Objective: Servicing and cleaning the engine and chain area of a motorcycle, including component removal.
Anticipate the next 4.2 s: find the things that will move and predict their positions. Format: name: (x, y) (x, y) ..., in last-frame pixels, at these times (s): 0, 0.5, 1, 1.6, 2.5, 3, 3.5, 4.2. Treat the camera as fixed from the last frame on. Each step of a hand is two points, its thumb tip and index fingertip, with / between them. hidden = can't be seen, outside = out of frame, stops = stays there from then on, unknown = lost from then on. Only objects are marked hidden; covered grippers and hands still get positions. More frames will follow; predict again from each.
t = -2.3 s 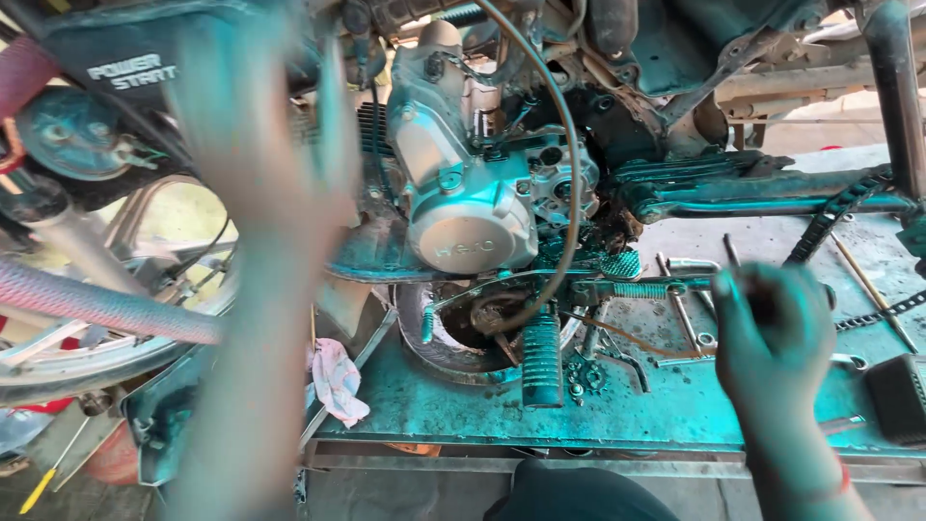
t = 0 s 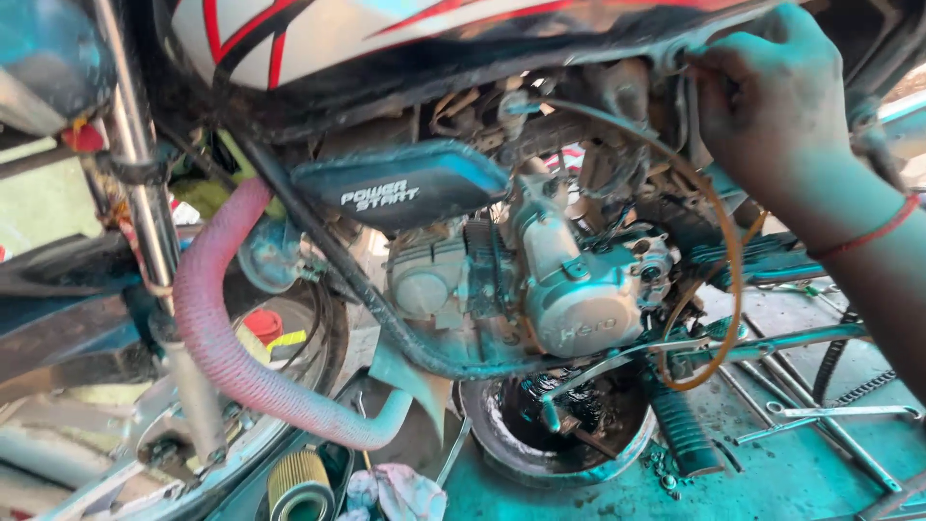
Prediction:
small metal sprocket: (661, 462) (661, 462) (661, 462) (661, 462) (566, 498) (501, 456) (526, 446) (520, 427)
dark-handled paintbrush: (577, 431) (577, 431) (577, 431) (577, 431) (577, 431) (544, 406) (558, 440) (572, 437)

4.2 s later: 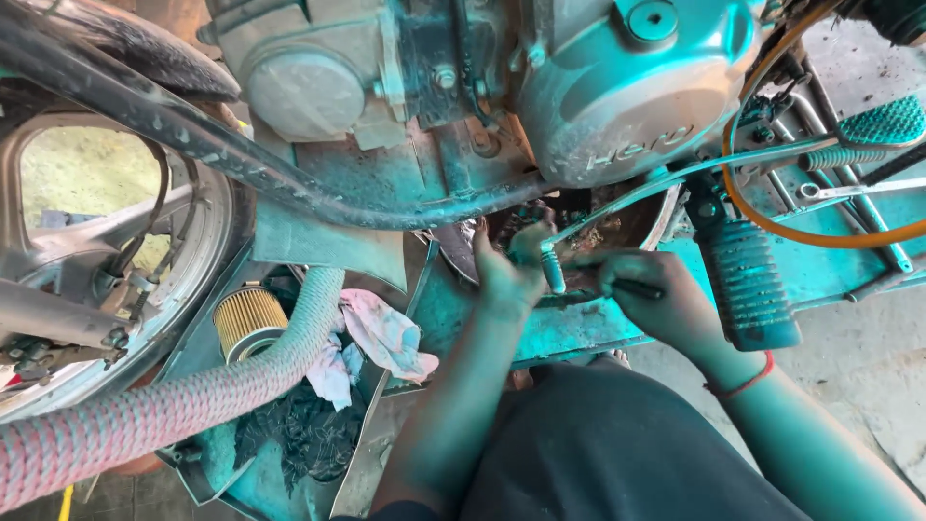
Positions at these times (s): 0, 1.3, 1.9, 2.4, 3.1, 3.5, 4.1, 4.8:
small metal sprocket: (518, 234) (513, 239) (510, 241) (523, 230) (515, 230) (497, 224) stops
dark-handled paintbrush: (596, 278) (558, 260) (620, 221) (627, 207) (617, 240) (577, 278) (589, 208) (532, 266)
left hand: (485, 220)/(541, 206) (488, 214)/(505, 204) (496, 227)/(496, 221) (504, 193)/(520, 191) (481, 194)/(518, 191) (475, 201)/(496, 190) (481, 193)/(501, 186) (483, 190)/(506, 181)
right hand: (603, 294)/(606, 291) (573, 267)/(571, 266) (613, 227)/(607, 214) (605, 211)/(601, 204) (592, 254)/(588, 251) (584, 300)/(581, 291) (572, 233)/(568, 221) (551, 262)/(556, 261)

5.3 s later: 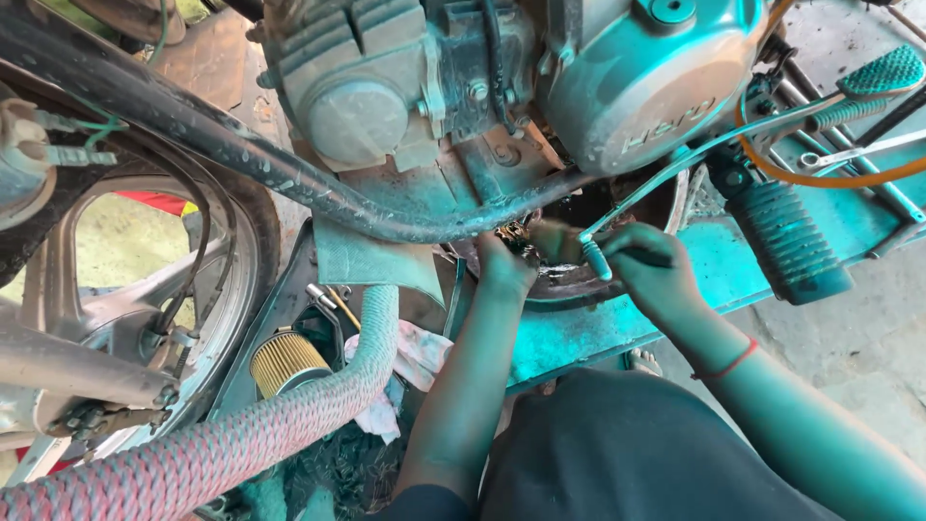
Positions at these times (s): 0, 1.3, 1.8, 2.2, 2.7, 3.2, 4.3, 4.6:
small metal sprocket: (514, 236) (512, 252) (509, 259) (522, 255) (505, 254) (513, 255) stops
dark-handled paintbrush: (586, 247) (581, 277) (582, 229) (596, 250) (624, 236) (592, 214) (602, 257) (629, 234)
left hand: (496, 208)/(520, 200) (481, 221)/(520, 211) (485, 231)/(495, 223) (492, 228)/(510, 224) (482, 238)/(493, 233) (505, 231)/(505, 224) (508, 227)/(504, 214) (506, 240)/(506, 230)
right hand: (596, 264)/(600, 264) (606, 298)/(603, 282) (588, 240)/(588, 235) (602, 256)/(603, 254) (633, 248)/(631, 249) (591, 241)/(582, 227) (616, 261)/(614, 258) (637, 238)/(631, 232)

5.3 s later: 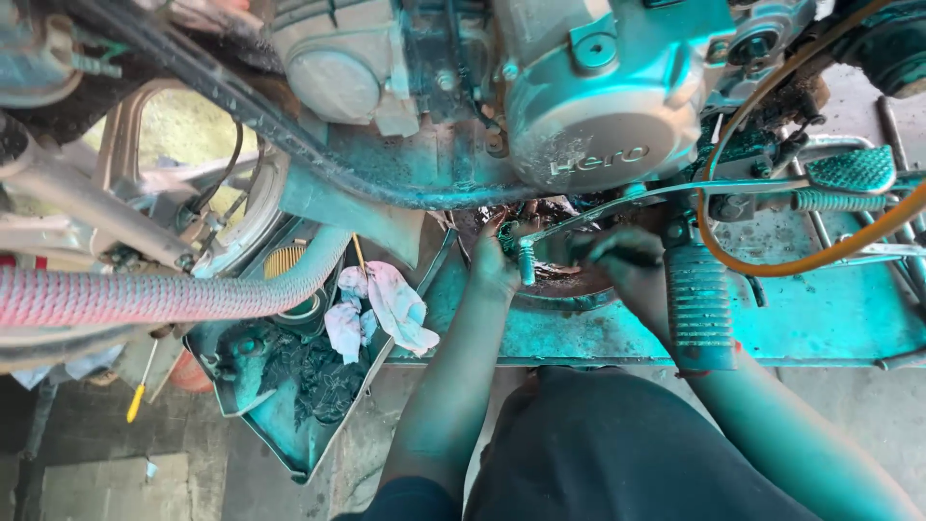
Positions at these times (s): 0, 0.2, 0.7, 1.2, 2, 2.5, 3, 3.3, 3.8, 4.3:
small metal sprocket: (512, 237) (519, 239) (525, 213) (512, 226) (522, 216) (517, 228) (509, 222) (510, 221) (512, 229) (541, 239)
dark-handled paintbrush: (590, 249) (578, 243) (618, 245) (614, 225) (592, 234) (616, 235) (602, 235) (593, 245) (594, 262) (577, 267)
left hand: (507, 213)/(522, 205) (517, 209)/(539, 208) (536, 230)/(530, 196) (498, 207)/(509, 198) (514, 206)/(522, 202) (505, 219)/(506, 208) (531, 220)/(520, 201) (519, 217)/(507, 199) (501, 222)/(494, 209) (537, 222)/(544, 214)
right hand: (589, 268)/(582, 266) (586, 255)/(584, 253) (621, 255)/(627, 246) (607, 226)/(609, 210) (602, 243)/(602, 237) (615, 235)/(610, 223) (598, 240)/(599, 231) (597, 259)/(595, 257) (602, 272)/(596, 262) (599, 271)/(575, 242)

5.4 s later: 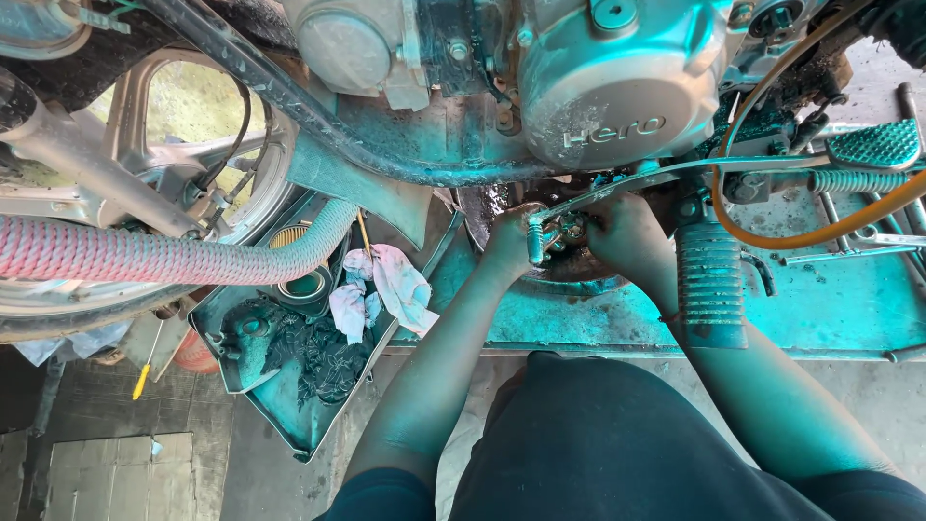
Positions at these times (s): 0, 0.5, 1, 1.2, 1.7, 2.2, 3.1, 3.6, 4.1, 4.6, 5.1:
small metal sprocket: (563, 229) (559, 233) (562, 234) (549, 229) (497, 217) (523, 218) (513, 203) (534, 208) (553, 217) (540, 218) (542, 209)
dark-handled paintbrush: hidden hidden hidden hidden (543, 236) (543, 205) (560, 208) (556, 212) (559, 220) (581, 240) (565, 239)
left hand: (548, 221)/(554, 214) (558, 252)/(558, 226) (554, 236)/(555, 224) (549, 205)/(555, 208) (482, 203)/(505, 194) (504, 182)/(523, 180) (485, 163)/(514, 160) (513, 180)/(530, 177) (531, 184)/(546, 181) (539, 194)/(539, 183) (546, 197)/(534, 186)
right hand: (590, 223)/(573, 207) (586, 230)/(569, 211) (580, 229)/(570, 214) (564, 222)/(562, 204) (543, 262)/(520, 240) (541, 218)/(542, 198) (568, 230)/(566, 205) (564, 212)/(563, 199) (554, 226)/(560, 220) (585, 256)/(587, 238) (571, 278)/(578, 255)

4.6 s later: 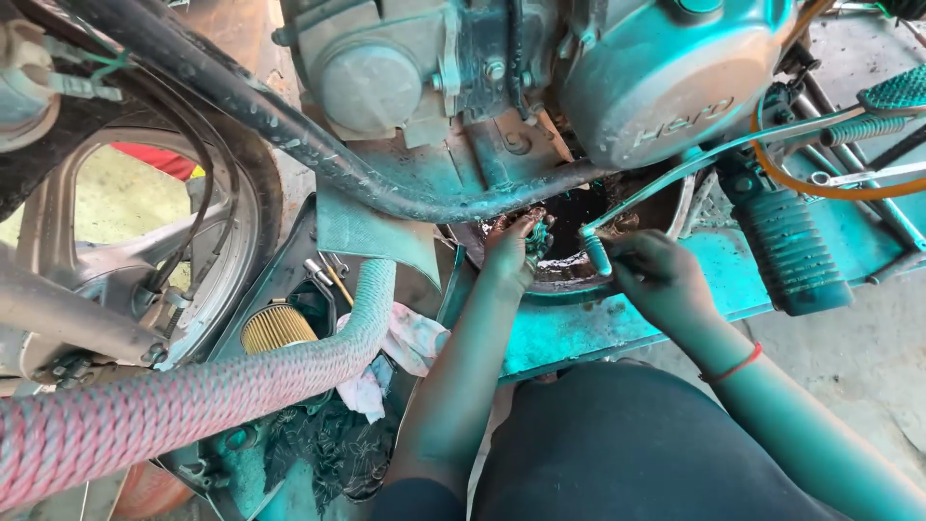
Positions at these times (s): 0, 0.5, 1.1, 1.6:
small metal sprocket: (537, 236) (536, 227) (526, 218) (537, 220)
dark-handled paintbrush: (608, 249) (587, 251) (589, 255) (593, 256)
right hand: (617, 264)/(614, 246) (606, 288)/(603, 264) (625, 287)/(619, 264) (627, 284)/(619, 260)

